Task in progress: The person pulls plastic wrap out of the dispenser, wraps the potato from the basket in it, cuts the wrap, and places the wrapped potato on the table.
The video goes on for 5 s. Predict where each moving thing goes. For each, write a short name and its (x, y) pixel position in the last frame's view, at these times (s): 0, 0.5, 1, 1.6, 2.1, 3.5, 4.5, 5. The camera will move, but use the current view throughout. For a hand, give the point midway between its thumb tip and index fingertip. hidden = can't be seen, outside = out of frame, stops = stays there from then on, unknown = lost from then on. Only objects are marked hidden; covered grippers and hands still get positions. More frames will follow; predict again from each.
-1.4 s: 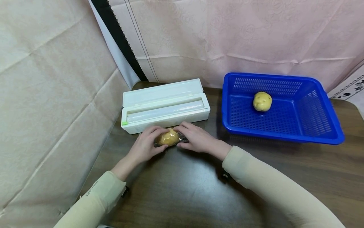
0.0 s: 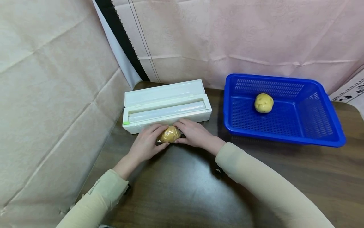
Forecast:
left hand: (167, 135) (164, 135) (164, 135) (164, 135) (165, 134) (161, 134) (126, 120) (129, 120)
right hand: (173, 134) (172, 134) (171, 135) (170, 133) (172, 132) (174, 131) (158, 126) (140, 123)

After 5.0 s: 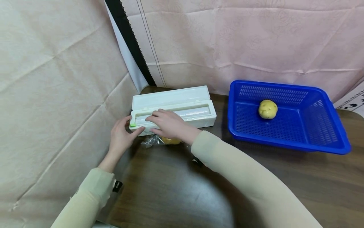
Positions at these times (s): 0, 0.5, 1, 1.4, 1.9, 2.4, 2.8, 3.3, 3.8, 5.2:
small green sliding cutter: (133, 125) (133, 125) hidden hidden hidden (142, 123) (155, 122) (172, 119) (193, 117) (208, 115)
right hand: (147, 125) (137, 124) (131, 123) (130, 124) (134, 121) (140, 121) (151, 119) (172, 116) (193, 113) (208, 111)

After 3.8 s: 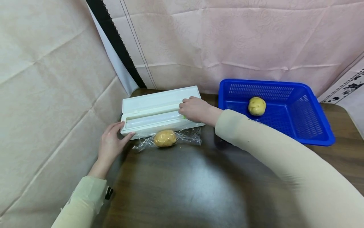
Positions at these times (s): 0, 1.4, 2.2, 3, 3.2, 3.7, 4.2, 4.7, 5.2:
potato in clear plastic wrap: (165, 138) (165, 138) (165, 138) (165, 138) (165, 138) (165, 138) (161, 140) (162, 144) (162, 148)
small green sliding cutter: (184, 117) (199, 115) (202, 114) hidden hidden hidden hidden hidden (203, 114)
left hand: (127, 128) (128, 128) (127, 128) (128, 128) (128, 130) (130, 137) (132, 140) (135, 149) (139, 158)
right hand: (184, 114) (199, 111) (204, 111) (187, 119) (187, 119) (188, 121) (191, 124) (192, 131) (193, 138)

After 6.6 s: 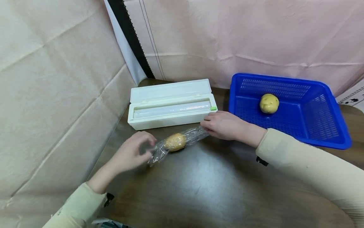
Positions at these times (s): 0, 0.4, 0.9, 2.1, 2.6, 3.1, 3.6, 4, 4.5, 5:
left hand: (152, 148) (168, 153) (166, 150) (167, 148) (166, 150) (167, 154) (172, 140) stops
right hand: (205, 130) (205, 131) (205, 130) (202, 132) (176, 137) (175, 141) (175, 141) (177, 141) (178, 140) (180, 138)

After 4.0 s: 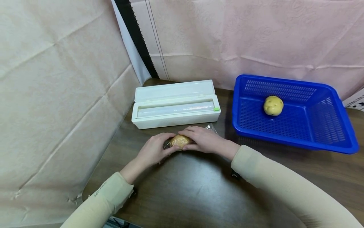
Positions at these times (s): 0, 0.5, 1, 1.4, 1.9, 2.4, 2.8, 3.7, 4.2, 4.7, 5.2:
potato in clear plastic wrap: (181, 142) (181, 141) (181, 140) (181, 139) (182, 135) (184, 133) (185, 133) (192, 129) (194, 128) (200, 128) (203, 128)
left hand: (176, 141) (176, 142) (176, 140) (178, 139) (178, 136) (180, 133) (181, 134) (188, 129) (191, 128) (197, 127) (200, 129)
right hand: (179, 141) (181, 140) (182, 138) (183, 137) (185, 135) (188, 134) (191, 134) (195, 129) (204, 124) (210, 122) (218, 124)

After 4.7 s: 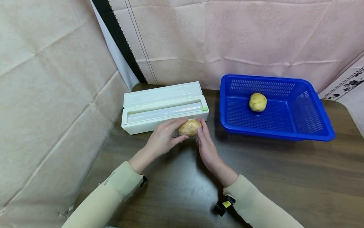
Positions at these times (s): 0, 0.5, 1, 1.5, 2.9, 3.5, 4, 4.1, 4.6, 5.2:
potato in clear plastic wrap: (190, 128) (193, 128) (195, 127) (198, 130) (201, 131) (210, 140) (229, 149) (233, 150) (241, 155) (239, 155)
left hand: (187, 128) (190, 129) (192, 129) (194, 132) (196, 133) (207, 141) (226, 149) (229, 149) (238, 154) (236, 154)
right hand: (200, 122) (207, 123) (209, 120) (208, 121) (212, 125) (235, 143) (253, 152) (255, 153) (260, 156) (253, 157)

